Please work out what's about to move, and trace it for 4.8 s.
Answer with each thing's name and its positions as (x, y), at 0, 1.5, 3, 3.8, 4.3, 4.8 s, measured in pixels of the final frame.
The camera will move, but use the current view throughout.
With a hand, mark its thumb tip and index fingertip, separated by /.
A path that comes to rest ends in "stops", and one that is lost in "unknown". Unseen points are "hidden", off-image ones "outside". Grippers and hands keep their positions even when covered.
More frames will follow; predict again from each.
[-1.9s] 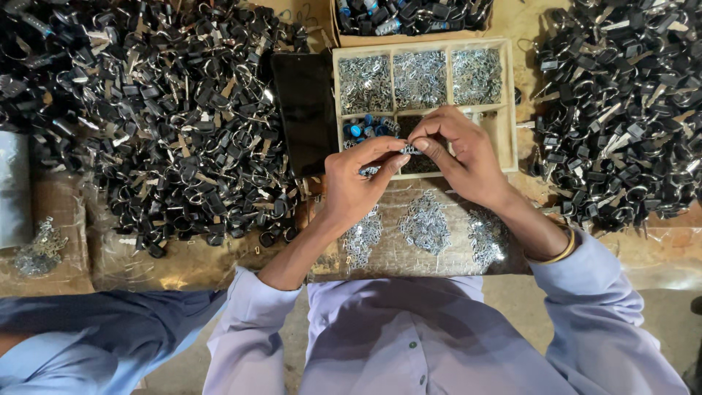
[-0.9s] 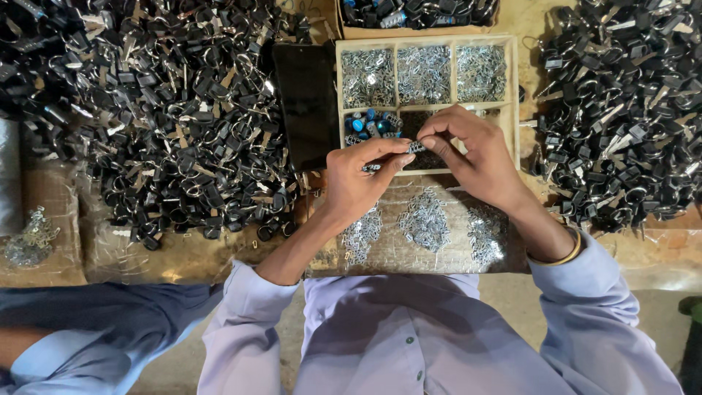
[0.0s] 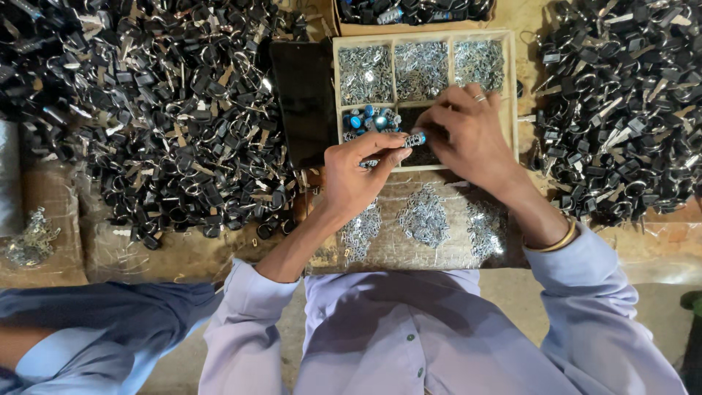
blue-capped lock cylinder: (415, 139) (417, 135) (398, 258) (404, 257) (396, 257) (394, 255)
slotted metal lock cylinder: (369, 163) (372, 159) hidden hidden (360, 285) (359, 284)
left hand: (404, 150)/(401, 138) (408, 145)/(406, 134) (392, 271)/(386, 258) (398, 268)/(396, 259) (392, 268)/(386, 258) (393, 267)/(386, 255)
right hand: (426, 137)/(424, 129) (479, 187)/(484, 176) (432, 259)/(427, 251) (416, 270)/(412, 258) (420, 270)/(433, 241) (426, 259)/(430, 254)

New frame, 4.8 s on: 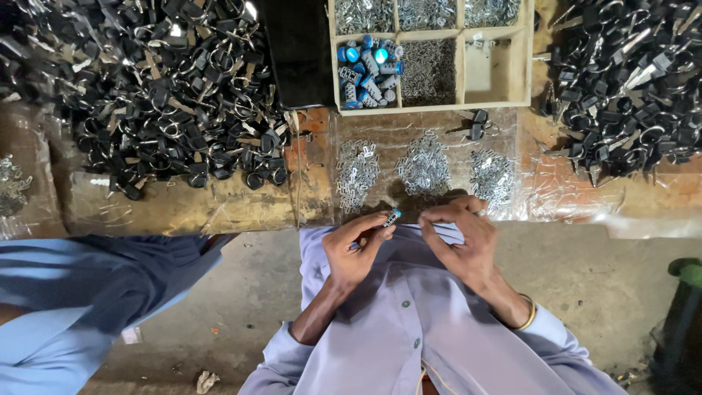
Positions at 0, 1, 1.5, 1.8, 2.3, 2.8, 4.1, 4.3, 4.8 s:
blue-capped lock cylinder: (392, 217) (361, 216) (365, 219) (379, 220) (405, 216) (410, 220) (405, 217) (406, 217) (400, 218)
left hand: (390, 229)/(383, 217) (358, 229)/(351, 220) (364, 229)/(356, 220) (377, 230)/(371, 221) (399, 229)/(394, 214) (400, 232)/(401, 223) (394, 230)/(394, 215) (395, 230)/(396, 217) (395, 230)/(389, 220)
right hand: (425, 221)/(429, 215) (379, 214)/(386, 190) (386, 228)/(391, 192) (411, 239)/(409, 230) (417, 225)/(423, 215) (424, 236)/(423, 224) (418, 231)/(416, 225) (415, 228)/(423, 224) (422, 232)/(428, 213)

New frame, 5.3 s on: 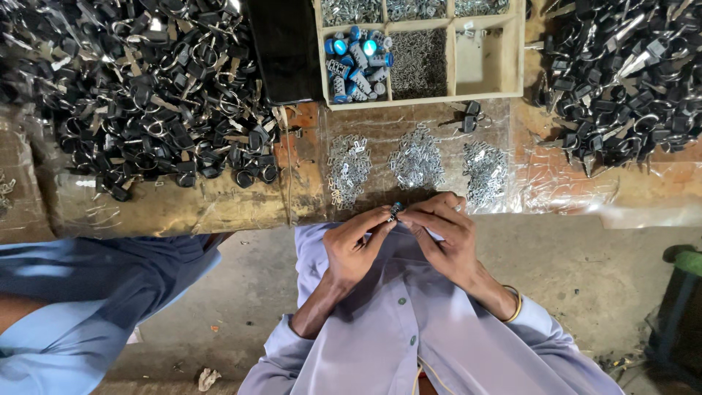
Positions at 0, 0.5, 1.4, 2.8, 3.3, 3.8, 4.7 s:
blue-capped lock cylinder: (395, 211) (394, 212) (393, 209) (395, 213) (437, 201) hidden hidden
black-headed keys on a ring: (469, 116) (469, 116) (469, 116) (446, 205) (463, 62) outside hidden
left hand: (389, 224)/(384, 211) (388, 223)/(385, 213) (388, 223)/(382, 209) (389, 214)/(391, 205) (407, 227)/(393, 214) (394, 222)/(384, 213) (373, 81)/(372, 62)
right hand: (410, 222)/(405, 215) (414, 217)/(409, 204) (407, 222)/(400, 211) (427, 217)/(421, 198) (478, 186)/(441, 189) outside (557, 47)/(565, 29)

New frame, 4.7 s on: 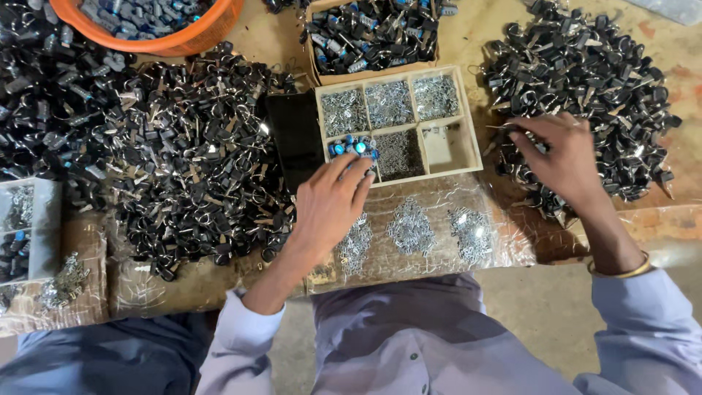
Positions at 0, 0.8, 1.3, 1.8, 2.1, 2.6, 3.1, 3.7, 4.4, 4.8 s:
blue-capped lock cylinder: hidden (378, 160) (388, 162) (392, 164) (388, 172) (394, 167) (396, 167) (394, 173) (394, 178) (397, 171)
black-headed keys on a ring: (509, 131) (458, 186) (459, 192) (459, 198) stops
left hand: (369, 176)/(367, 162) (382, 166)/(376, 156) (389, 170)/(386, 156) (389, 175)/(385, 159) (389, 180)/(383, 166) stops
right hand: (513, 137)/(514, 124) (469, 193)/(471, 179) (415, 170)/(417, 159) (415, 157)/(416, 150) (406, 171)/(399, 163) (409, 163)/(403, 152) (409, 157)/(413, 152) (404, 169)/(397, 160) (410, 178)/(401, 171) (414, 169)/(414, 161)

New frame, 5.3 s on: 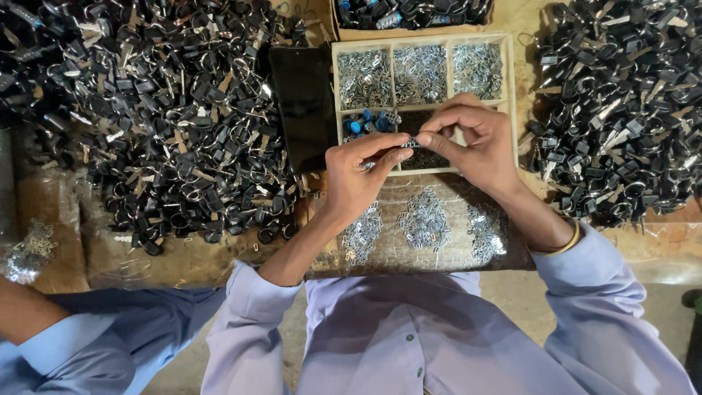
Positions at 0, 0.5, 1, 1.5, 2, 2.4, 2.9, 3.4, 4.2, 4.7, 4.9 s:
blue-capped lock cylinder: (410, 144) (408, 145) (412, 146) (412, 145) (416, 140) (414, 141) (411, 143) (414, 135) (385, 230) (396, 268) (398, 262)
slotted metal lock cylinder: (367, 167) (367, 167) (368, 167) (369, 168) (368, 165) (366, 165) (369, 166) (368, 160) (364, 248) (362, 293) (363, 288)
left hand: (406, 152)/(404, 135) (404, 152)/(402, 140) (405, 154)/(403, 141) (408, 155)/(404, 142) (406, 152)/(404, 141) (404, 154)/(402, 141) (406, 155)/(403, 142) (408, 149)/(405, 136) (378, 242)/(370, 234) (392, 280)/(387, 265) (395, 272)/(388, 258)
right hand: (422, 139)/(422, 127) (418, 146)/(411, 138) (421, 135)/(414, 136) (421, 137)/(416, 132) (432, 130)/(433, 121) (431, 124)/(439, 119) (425, 143)/(426, 133) (465, 148)/(465, 137) (459, 217)/(468, 206) (442, 280)/(437, 265) (435, 277)/(433, 268)

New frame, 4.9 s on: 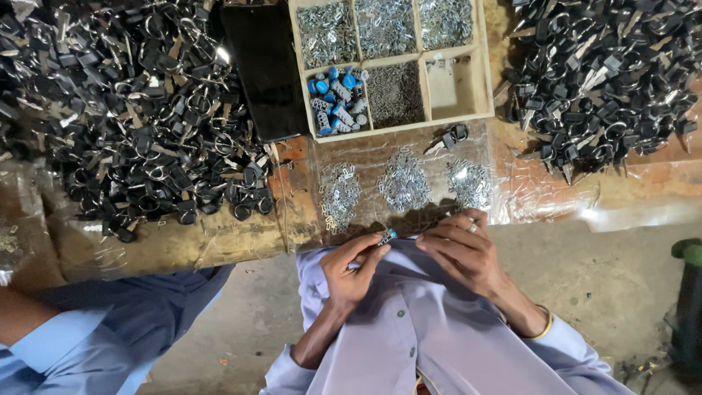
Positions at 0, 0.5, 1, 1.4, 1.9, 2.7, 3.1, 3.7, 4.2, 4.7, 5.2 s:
blue-capped lock cylinder: (386, 237) (391, 233) (389, 235) (385, 231) (388, 229) (376, 231) (379, 230) (384, 231) (379, 231) (382, 229) (364, 234)
left hand: (384, 247)/(376, 234) (387, 246)/(381, 233) (386, 248)/(378, 235) (382, 248)/(374, 232) (384, 243)/(377, 228) (375, 246)/(369, 232) (378, 244)/(371, 230) (380, 243)/(374, 233) (379, 244)/(372, 232) (382, 242)/(373, 228) (363, 247)/(355, 236)
right hand: (424, 248)/(421, 239) (402, 238)/(405, 225) (439, 226)/(446, 205) (443, 246)/(434, 237) (403, 238)/(402, 228) (405, 243)/(406, 224) (415, 232)/(411, 221) (392, 242)/(391, 230) (413, 239)/(410, 227) (395, 236)/(392, 226) (379, 241)/(377, 220)

